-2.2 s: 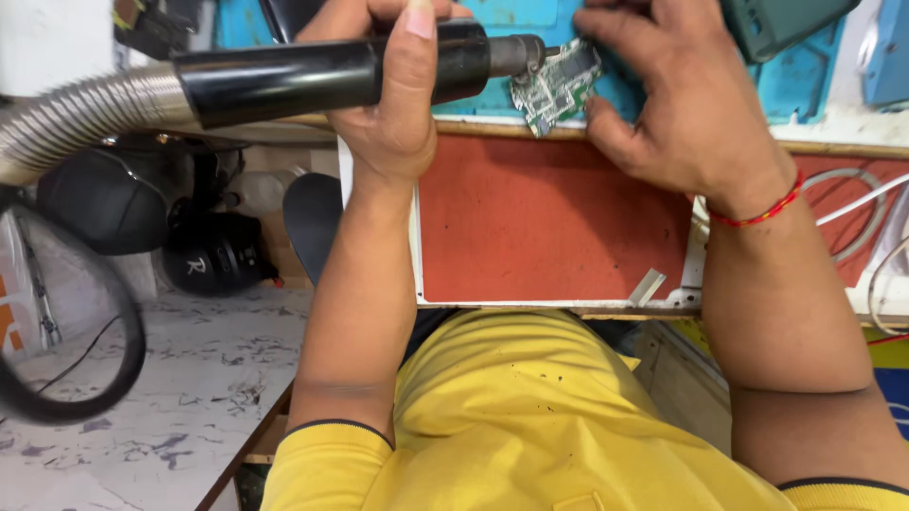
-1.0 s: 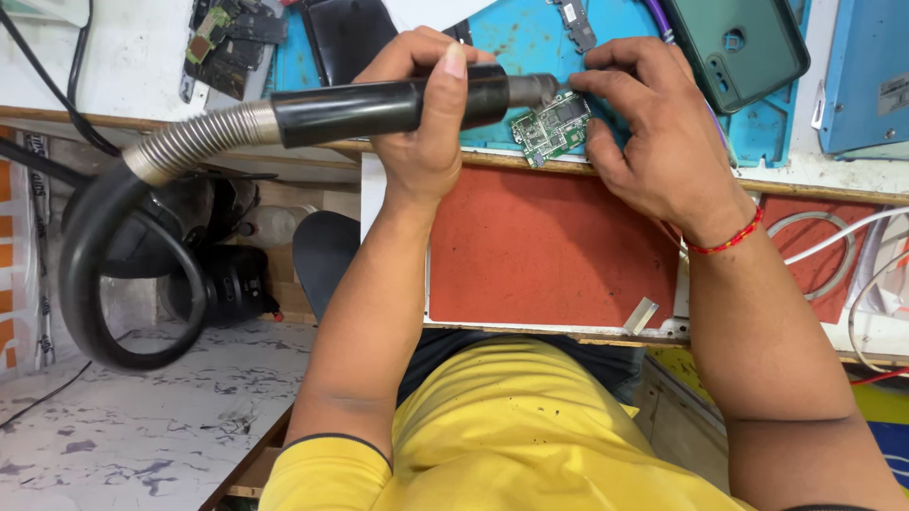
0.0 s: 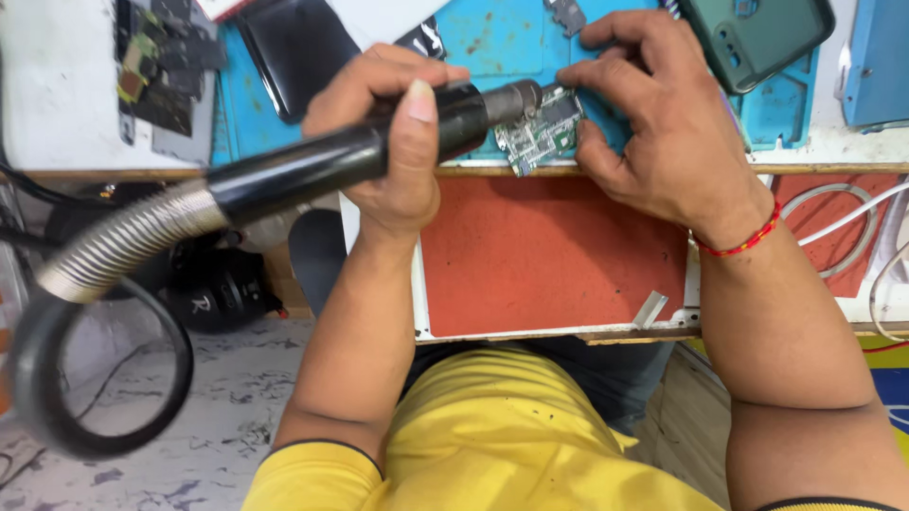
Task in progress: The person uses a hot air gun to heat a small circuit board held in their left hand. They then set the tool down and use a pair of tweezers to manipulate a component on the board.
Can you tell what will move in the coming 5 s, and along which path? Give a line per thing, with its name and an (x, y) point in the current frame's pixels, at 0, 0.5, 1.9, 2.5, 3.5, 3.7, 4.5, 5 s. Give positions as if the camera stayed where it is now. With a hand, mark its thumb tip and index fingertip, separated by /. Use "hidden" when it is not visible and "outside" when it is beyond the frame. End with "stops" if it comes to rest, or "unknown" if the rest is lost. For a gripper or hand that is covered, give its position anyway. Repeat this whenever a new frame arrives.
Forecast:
black hot air gun with hose: (344, 156) (344, 134) (344, 142) (348, 152) (361, 150) (356, 139) (359, 135) (358, 130)
small green circuit board: (541, 131) (541, 116) (540, 113) stops
left hand: (424, 100)/(436, 90) (440, 93)/(445, 90) (436, 88)/(450, 94) (431, 87)/(442, 86) (447, 93)/(458, 86) (445, 81)/(455, 79) (445, 81)/(462, 90) (450, 81)/(463, 82)

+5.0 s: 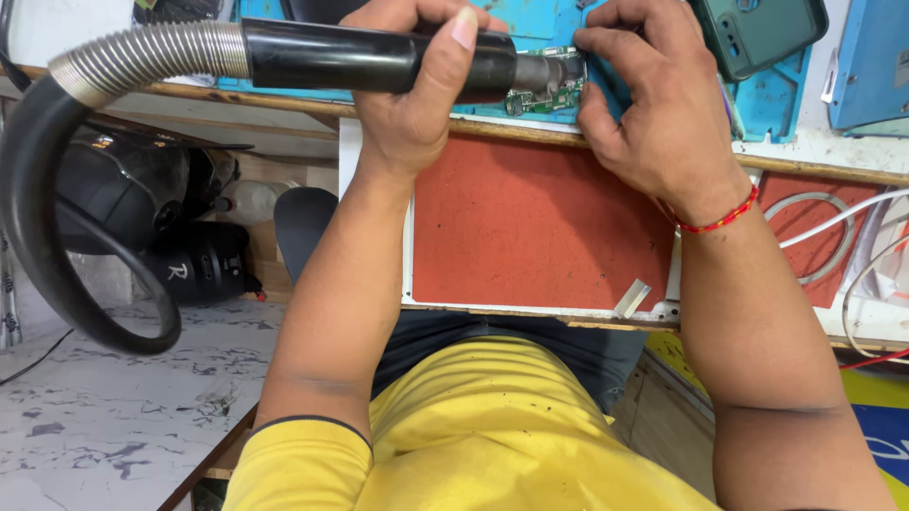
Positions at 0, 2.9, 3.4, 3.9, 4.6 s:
right hand: (599, 91)/(590, 46) (622, 102)/(618, 79) unknown

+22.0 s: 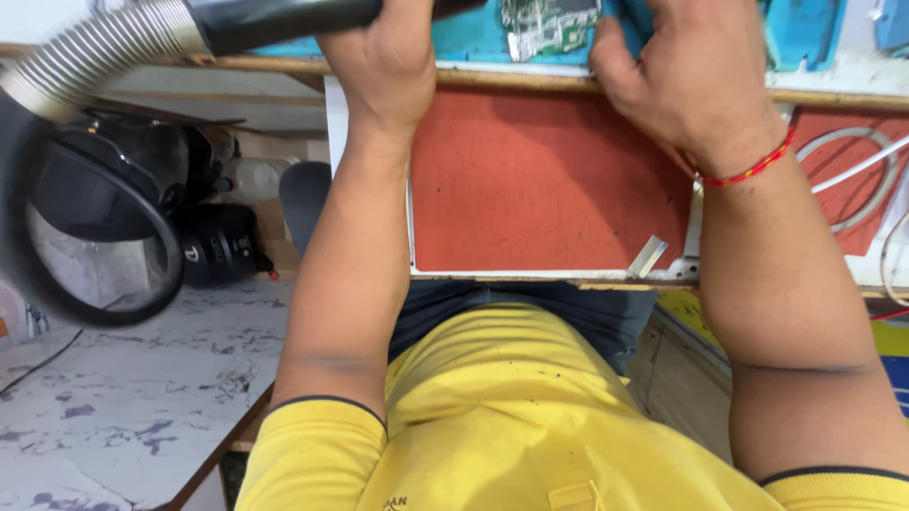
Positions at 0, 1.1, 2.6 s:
black hot air gun with hose: (334, 14) (355, 3) (357, 15)
right hand: (617, 36)/(624, 5) (613, 26)/outside (596, 29)/outside

